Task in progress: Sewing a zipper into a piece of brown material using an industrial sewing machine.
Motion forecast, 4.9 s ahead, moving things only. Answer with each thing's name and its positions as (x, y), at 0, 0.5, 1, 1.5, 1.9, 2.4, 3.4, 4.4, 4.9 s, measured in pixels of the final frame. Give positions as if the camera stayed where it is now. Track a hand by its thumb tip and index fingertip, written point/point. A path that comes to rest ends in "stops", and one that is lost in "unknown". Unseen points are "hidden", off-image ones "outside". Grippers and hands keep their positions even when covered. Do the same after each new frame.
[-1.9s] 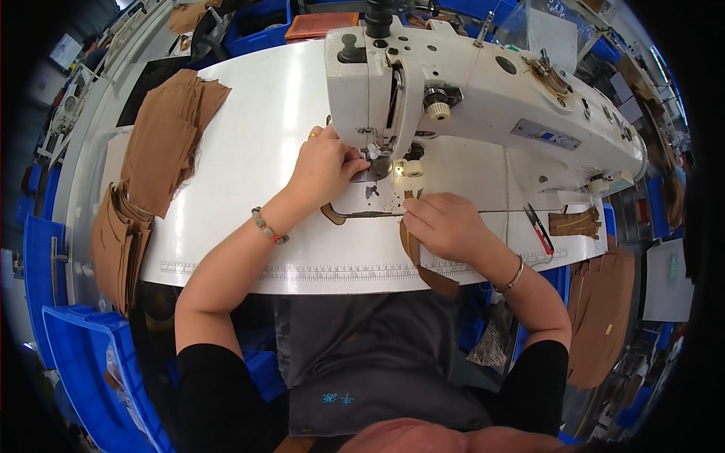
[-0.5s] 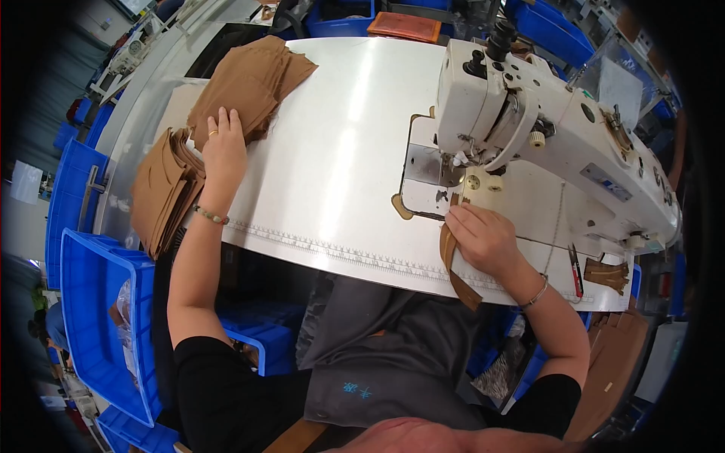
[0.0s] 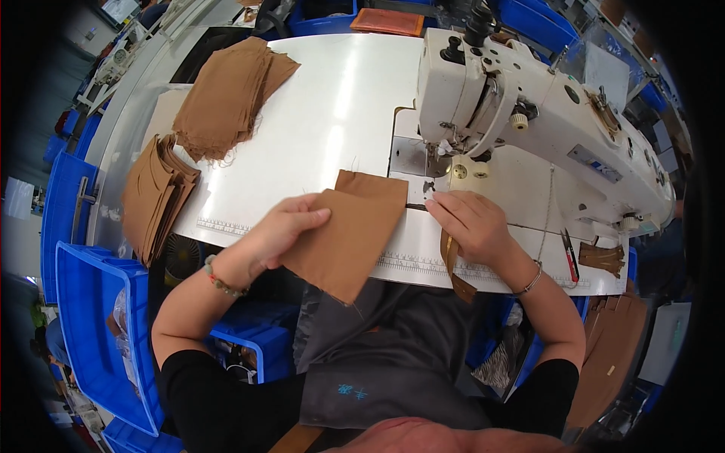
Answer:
brown zipper with gold teeth: (450, 254) (459, 257) (454, 257) (453, 261) (449, 259) (461, 258) (451, 265) (461, 225) (437, 212)
small brown lining fabric piece: (349, 236) (429, 238) (426, 236) (426, 233) (426, 232) (440, 235) (429, 239) (443, 221) (445, 229)
left hand: (328, 207)/(343, 201) (407, 218)/(399, 218) (414, 177)/(400, 177) (402, 217)/(414, 197) (402, 212)/(418, 190) (398, 205)/(418, 181) (409, 222)/(430, 193) (402, 284)/(410, 269) (402, 288)/(407, 272)
right hand: (447, 224)/(435, 205) (453, 213)/(443, 202) (440, 217)/(438, 206) (439, 222)/(432, 201) (441, 218)/(438, 210) (446, 213)/(442, 204) (447, 225)/(437, 203) (460, 194)/(448, 171) (469, 194)/(461, 174)

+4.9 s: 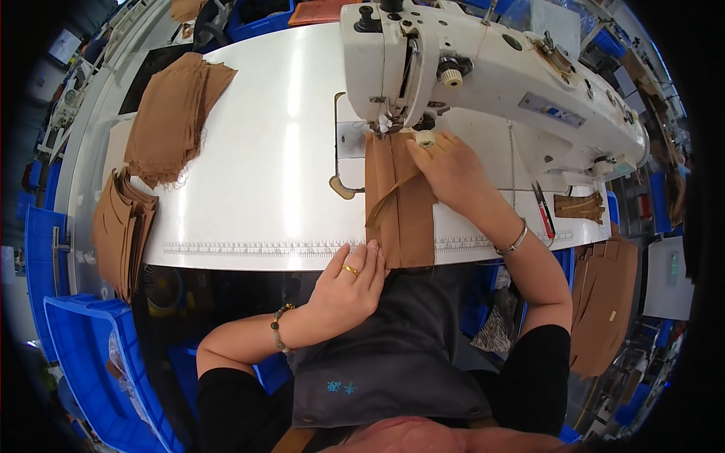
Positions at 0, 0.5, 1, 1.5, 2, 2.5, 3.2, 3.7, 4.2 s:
brown zipper with gold teeth: (395, 190) (403, 259) (414, 259) (409, 200) (387, 208) (385, 209) (383, 208) (384, 214) (390, 210)
left hand: (375, 274)/(376, 256) (377, 283)/(383, 259) (380, 192)/(371, 147) (376, 208)/(371, 164) (368, 212)/(371, 157) (363, 211)/(372, 162) (364, 210)/(368, 157) (366, 217)/(370, 165) (374, 212)/(375, 158)
right hand: (425, 166)/(413, 147) (413, 246)/(387, 228) (404, 279)/(386, 254) (416, 211)/(399, 186) (394, 197)/(380, 175) (395, 197)/(379, 168) (398, 206)/(379, 167) (393, 218)/(381, 175) (400, 214)/(386, 173)

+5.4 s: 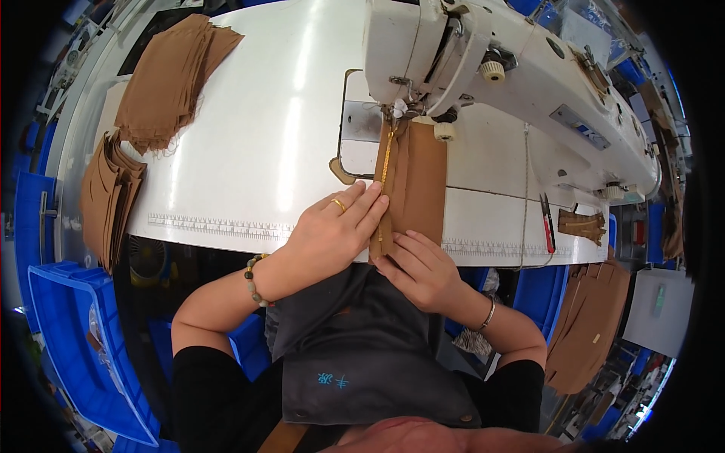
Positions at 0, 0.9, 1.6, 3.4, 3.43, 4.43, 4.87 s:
brown zipper with gold teeth: (385, 179) (387, 184) (388, 187) (389, 156) (389, 149) (385, 207) (381, 212)
small brown lining fabric piece: (413, 187) (413, 190) (412, 197) (414, 230) (415, 227) (433, 257) (432, 254)
large brown panel with zipper slot: hidden hidden hidden (310, 202) (311, 197) (352, 219) (353, 213)
left hand: (363, 232)/(381, 196) (365, 239)/(384, 206) (378, 283)/(382, 235) (331, 126)/(318, 106) (330, 104)/(316, 89) (373, 187)/(390, 148) (372, 175)/(387, 141)
right hand: (388, 273)/(379, 255) (385, 276)/(380, 261) (382, 209)/(386, 152) (389, 203)/(385, 155) (389, 203)/(385, 154) (382, 220)/(384, 168) (390, 197)/(388, 162)

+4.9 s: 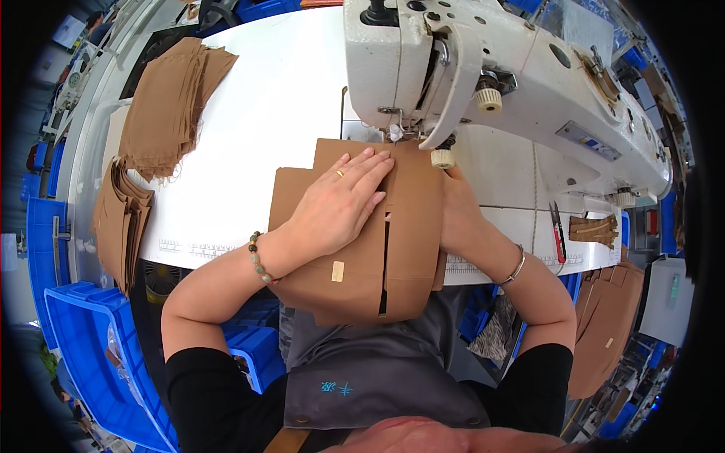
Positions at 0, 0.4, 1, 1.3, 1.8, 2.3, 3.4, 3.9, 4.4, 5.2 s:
brown zipper with gold teeth: (387, 230) (388, 227) (386, 219) (386, 211) stops
large brown panel with zipper slot: (358, 233) (358, 233) (356, 221) (353, 209) stops
left hand: (376, 194)/(389, 159) (372, 192)/(387, 159) (369, 180)/(381, 147) (366, 143)/(370, 122) (369, 185)/(374, 153) (370, 186)/(383, 153) (370, 185)/(386, 155) unknown
right hand: (396, 214)/(392, 179) (399, 217)/(390, 178) (403, 217)/(393, 179) (405, 219)/(392, 181) (406, 223)/(391, 183) (398, 226)/(396, 180) (407, 223)/(394, 181) (407, 223)/(395, 184) (410, 224)/(395, 182) (395, 216)/(400, 167)

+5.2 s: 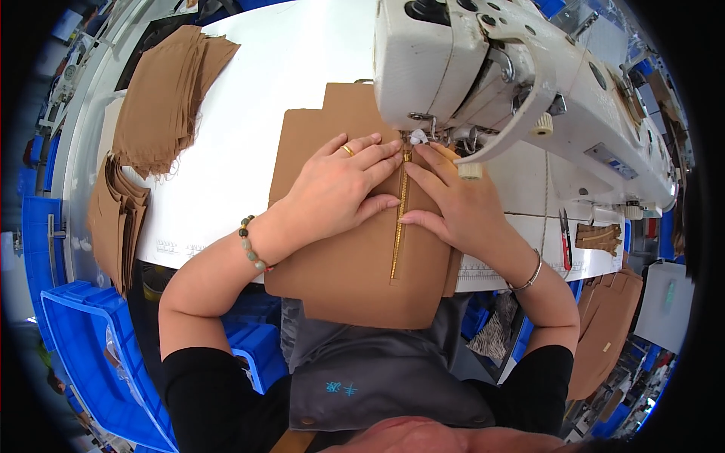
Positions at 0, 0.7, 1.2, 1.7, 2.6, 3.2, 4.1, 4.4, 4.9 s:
small brown lining fabric piece: (452, 270) (464, 246) stops
left hand: (391, 202)/(396, 156) (391, 200)/(393, 155) (397, 200)/(398, 153) (395, 200)/(396, 153) (398, 209)/(397, 151) (396, 204)/(396, 149) (393, 215)/(407, 183) (394, 217)/(403, 187) (396, 213)/(400, 170)
right hand: (405, 219)/(412, 168) (474, 205)/(483, 177) (680, 177)/(678, 176) (674, 189)/(668, 183) (657, 242)/(665, 224) (477, 131)/(474, 122) (415, 181)/(411, 168) (432, 165)/(428, 158) (409, 197)/(409, 169)

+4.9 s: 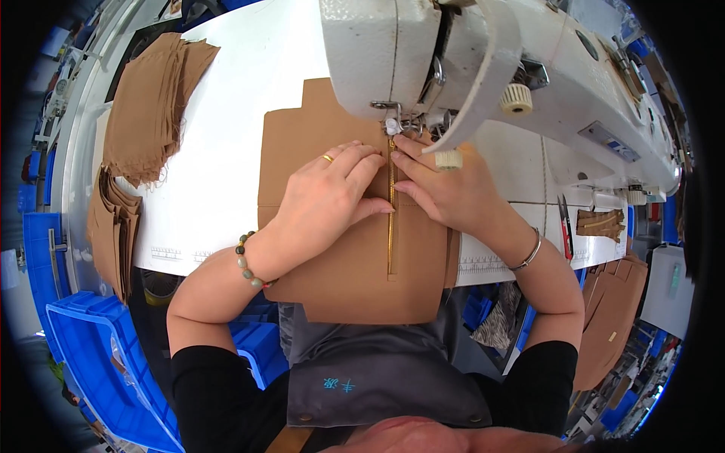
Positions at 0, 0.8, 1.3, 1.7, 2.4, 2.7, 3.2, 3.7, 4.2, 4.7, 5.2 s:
brown zipper with gold teeth: (392, 204) (391, 194) (393, 188) (391, 183) (391, 178) (389, 175) (392, 159) (395, 165) (395, 165) (395, 179) (394, 181)
small brown lining fabric piece: (452, 251) (452, 251) (452, 251) (452, 251) (452, 251) (452, 251) (439, 257) (429, 245) (429, 243) (453, 223) (455, 219)
large brown panel with zipper slot: (355, 205) (355, 197) (354, 194) (354, 191) (352, 188) (352, 184) (348, 183) (346, 181) (345, 185) (357, 191) (357, 191)
left hand: (385, 207)/(386, 162) (382, 202)/(382, 147) (384, 194)/(382, 144) (387, 194)/(380, 145) (384, 193)/(378, 144) (370, 304)/(381, 241) (357, 222)/(337, 243) (335, 221)/(344, 230) (332, 226)/(342, 233) (361, 282)/(388, 254) (363, 284)/(392, 257)
right hand: (398, 189)/(396, 160) (398, 186)/(396, 146) (400, 178)/(397, 140) (399, 176)/(397, 141) (400, 166)/(403, 141) (435, 232)/(443, 220) (399, 273)/(406, 265) (400, 264)/(399, 253) (405, 269)/(402, 256) (399, 289)/(397, 265) (403, 286)/(396, 269)

